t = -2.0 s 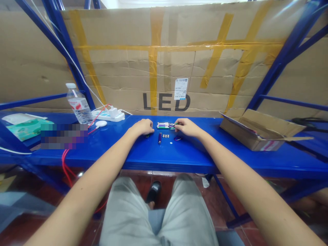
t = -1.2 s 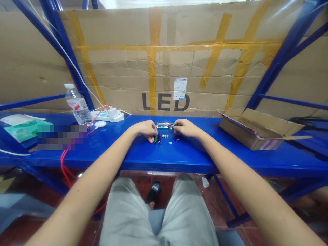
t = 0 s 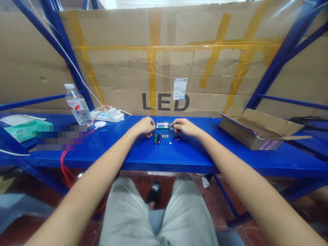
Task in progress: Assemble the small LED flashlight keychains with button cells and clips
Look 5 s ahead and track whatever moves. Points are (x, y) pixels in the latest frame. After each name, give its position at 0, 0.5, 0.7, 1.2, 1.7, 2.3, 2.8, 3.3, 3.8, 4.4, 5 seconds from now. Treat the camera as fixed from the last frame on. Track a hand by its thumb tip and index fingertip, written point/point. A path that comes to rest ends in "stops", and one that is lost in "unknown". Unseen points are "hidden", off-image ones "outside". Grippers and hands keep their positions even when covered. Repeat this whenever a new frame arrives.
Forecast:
left hand: (155, 130)/(156, 130) (172, 128)/(172, 124) (172, 128)/(175, 125) (169, 128)/(173, 126) (169, 127)/(170, 125) (170, 125)/(173, 124) (167, 124)/(171, 122) (170, 123)/(172, 124) (154, 121)/(156, 121) (156, 130)/(157, 130) (154, 131)/(158, 132)
right hand: (173, 127)/(174, 128) (172, 128)/(170, 124) (173, 131)/(171, 124) (171, 131)/(170, 125) (170, 127)/(166, 127) (172, 125)/(168, 127) (173, 123)/(168, 126) (171, 123)/(168, 122) (178, 122)/(173, 121) stops

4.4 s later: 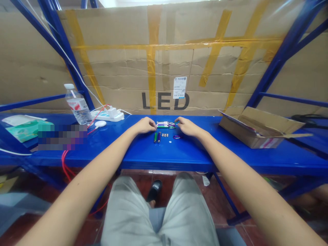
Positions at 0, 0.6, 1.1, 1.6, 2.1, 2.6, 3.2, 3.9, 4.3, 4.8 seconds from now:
right hand: (178, 124)/(174, 122) (179, 125)/(174, 123) (179, 124)/(174, 123) (179, 125)/(174, 123) (179, 125)/(174, 124) (179, 125)/(174, 124) (179, 125)/(174, 124) (179, 130)/(176, 131) (179, 131)/(177, 132) (177, 132)/(174, 134)

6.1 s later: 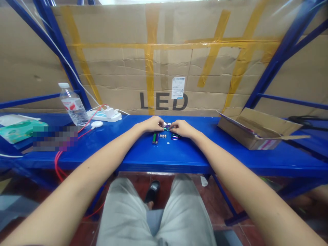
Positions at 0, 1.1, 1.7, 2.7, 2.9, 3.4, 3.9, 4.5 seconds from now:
green flashlight barrel: (162, 128) (165, 119) (164, 125) (163, 128) (162, 127) (158, 123) (158, 126) (159, 127)
green clip with flashlight cap: (170, 128) (172, 120) (171, 123) (174, 126) (174, 126) stops
left hand: (163, 130)/(162, 129) (169, 121)/(169, 122) (169, 125)/(169, 128) (162, 130)/(167, 133) (160, 129)/(165, 130) (159, 126)/(162, 126) (155, 128)/(164, 130) (155, 130)/(165, 133)
right hand: (172, 130)/(169, 131) (169, 123)/(172, 123) (168, 126)/(170, 126) (174, 128)/(173, 128) (174, 128)/(173, 128) (172, 125)/(173, 125) (170, 125)/(170, 125) (169, 126)/(171, 125)

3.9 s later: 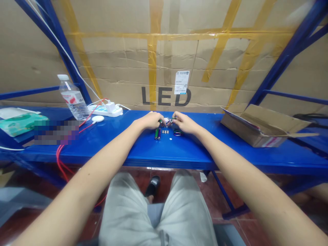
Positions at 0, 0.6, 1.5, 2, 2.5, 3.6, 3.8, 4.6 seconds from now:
green flashlight barrel: (160, 121) (162, 122) (162, 122) (152, 113) (146, 131) (149, 134) (151, 134) (153, 134)
left hand: (157, 123)/(166, 126) (158, 125)/(167, 128) (158, 126)/(166, 129) (153, 119)/(154, 115) (148, 130)/(150, 129) (151, 133)/(152, 131) (153, 133)/(154, 130) (154, 133)/(155, 130)

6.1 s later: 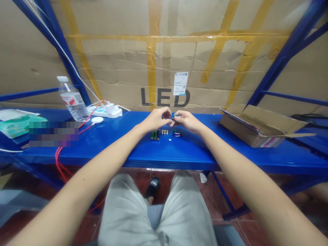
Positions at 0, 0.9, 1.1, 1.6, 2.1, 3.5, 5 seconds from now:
green clip with flashlight cap: (174, 115) (172, 116) (172, 116) (173, 116) (181, 122) (178, 131) (177, 131)
left hand: (170, 120)/(171, 118) (168, 118)/(170, 118) (169, 119)/(171, 118) (169, 118)/(172, 117) (150, 126)/(151, 126) (152, 127)/(153, 128) (161, 124)/(162, 124)
right hand: (171, 117)/(175, 118) (174, 121)/(165, 115) (174, 121)/(167, 117) (174, 120)/(170, 114) (183, 123)/(179, 121) (180, 126)/(178, 128) (178, 124)/(176, 126)

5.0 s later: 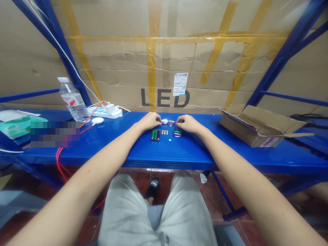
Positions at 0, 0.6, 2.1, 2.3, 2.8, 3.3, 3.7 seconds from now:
purple clip with flashlight cap: (171, 124) (171, 124) (172, 121) (173, 120) (172, 120) (174, 117) (174, 123)
left hand: (161, 124)/(162, 124) (163, 125)/(164, 124) (169, 120)/(168, 122) (168, 119)/(168, 122) (167, 121)/(163, 124) (163, 120)/(164, 123) (162, 126)/(164, 129)
right hand: (178, 125)/(176, 126) (176, 125)/(171, 125) (170, 120)/(174, 123) (170, 119)/(172, 122) (171, 120)/(167, 122) (173, 118)/(170, 120) (173, 123)/(171, 125)

